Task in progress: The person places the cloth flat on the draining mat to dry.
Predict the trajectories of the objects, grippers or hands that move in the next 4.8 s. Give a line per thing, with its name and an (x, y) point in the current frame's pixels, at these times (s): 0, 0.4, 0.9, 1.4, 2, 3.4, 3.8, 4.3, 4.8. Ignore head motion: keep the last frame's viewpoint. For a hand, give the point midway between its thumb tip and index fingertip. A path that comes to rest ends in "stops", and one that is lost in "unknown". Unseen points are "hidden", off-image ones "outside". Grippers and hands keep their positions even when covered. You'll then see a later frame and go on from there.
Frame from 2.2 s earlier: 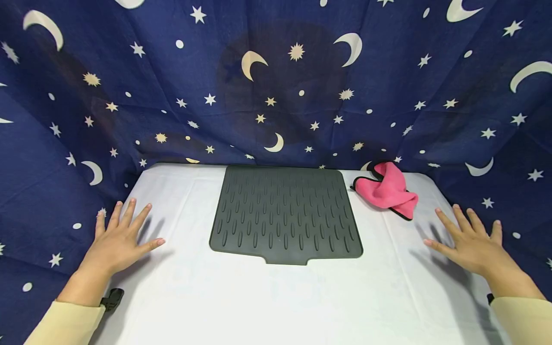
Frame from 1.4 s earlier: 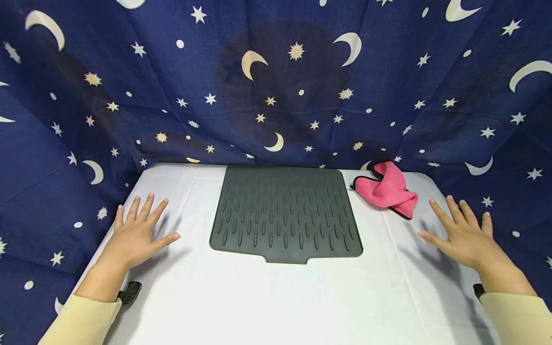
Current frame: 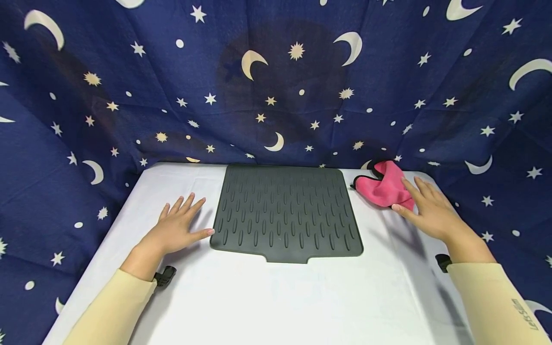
right hand: (409, 192) (405, 190) (396, 187) (391, 185) (392, 194) (388, 195) (391, 194) (391, 194) (392, 190)

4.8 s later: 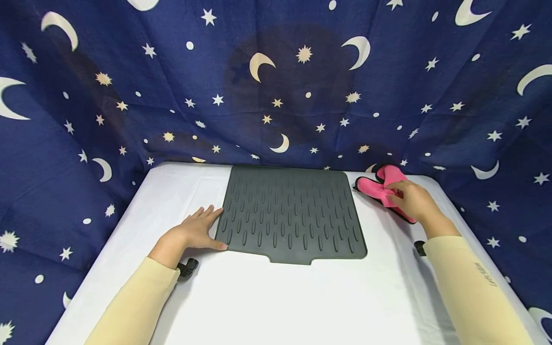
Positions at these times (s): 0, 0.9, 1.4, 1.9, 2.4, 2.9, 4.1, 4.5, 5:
pink cloth with black trim: (386, 191) (386, 188) (374, 180) (341, 176) (317, 184) (312, 195) (307, 200) stops
right hand: (397, 193) (402, 168) (392, 150) (357, 143) (326, 153) (313, 162) (303, 183) (310, 179) (323, 180)

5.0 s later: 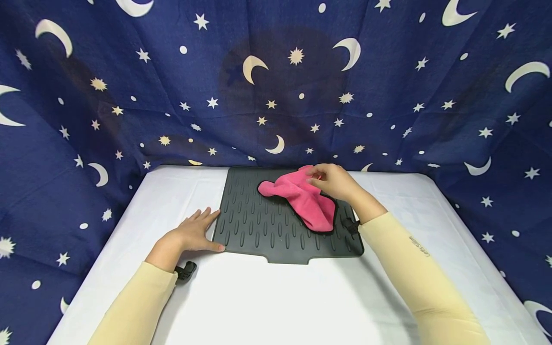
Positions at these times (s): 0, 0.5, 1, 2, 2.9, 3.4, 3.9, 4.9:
right hand: (318, 179) (332, 187) (340, 188) (341, 197) (347, 197) (366, 193) (360, 192) (357, 195)

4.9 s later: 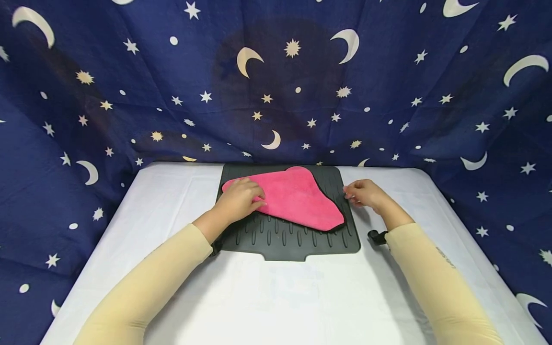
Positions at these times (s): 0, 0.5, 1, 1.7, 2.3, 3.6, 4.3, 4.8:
pink cloth with black trim: (291, 197) (290, 197) (291, 197) (289, 196) (287, 196) (285, 194) (281, 194) (280, 193)
left hand: (272, 203) (277, 217) (276, 212) (269, 211) (258, 206) (260, 188) (247, 202) (247, 198)
right hand: (354, 191) (345, 206) (345, 205) (331, 214) (321, 225) (326, 196) (320, 214) (318, 212)

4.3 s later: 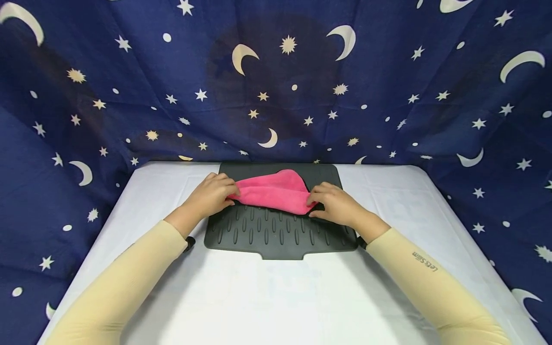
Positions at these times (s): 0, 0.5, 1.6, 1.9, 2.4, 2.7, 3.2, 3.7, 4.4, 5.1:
pink cloth with black trim: (278, 193) (278, 192) (276, 190) (274, 198) (272, 206) (274, 207) stops
left hand: (244, 201) (244, 197) (239, 180) (235, 174) (243, 189) (240, 188) (240, 201) (248, 205) (257, 203) (256, 204)
right hand: (318, 213) (316, 210) (322, 196) (320, 192) (298, 224) (306, 216) (319, 200) (315, 204) (312, 208) (315, 204)

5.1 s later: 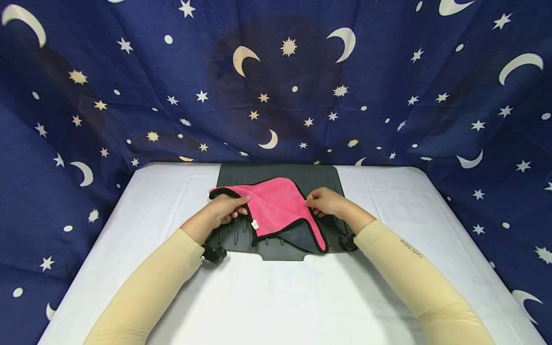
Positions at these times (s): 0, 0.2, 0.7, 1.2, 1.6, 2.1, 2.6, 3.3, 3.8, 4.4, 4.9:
left hand: (257, 205) (257, 206) (249, 205) (237, 203) (240, 208) (242, 222) (238, 229) (238, 234) (238, 232) (234, 198) (238, 169)
right hand: (315, 205) (315, 205) (323, 200) (340, 192) (340, 196) (343, 222) (349, 228) (350, 233) (349, 231) (348, 199) (335, 180)

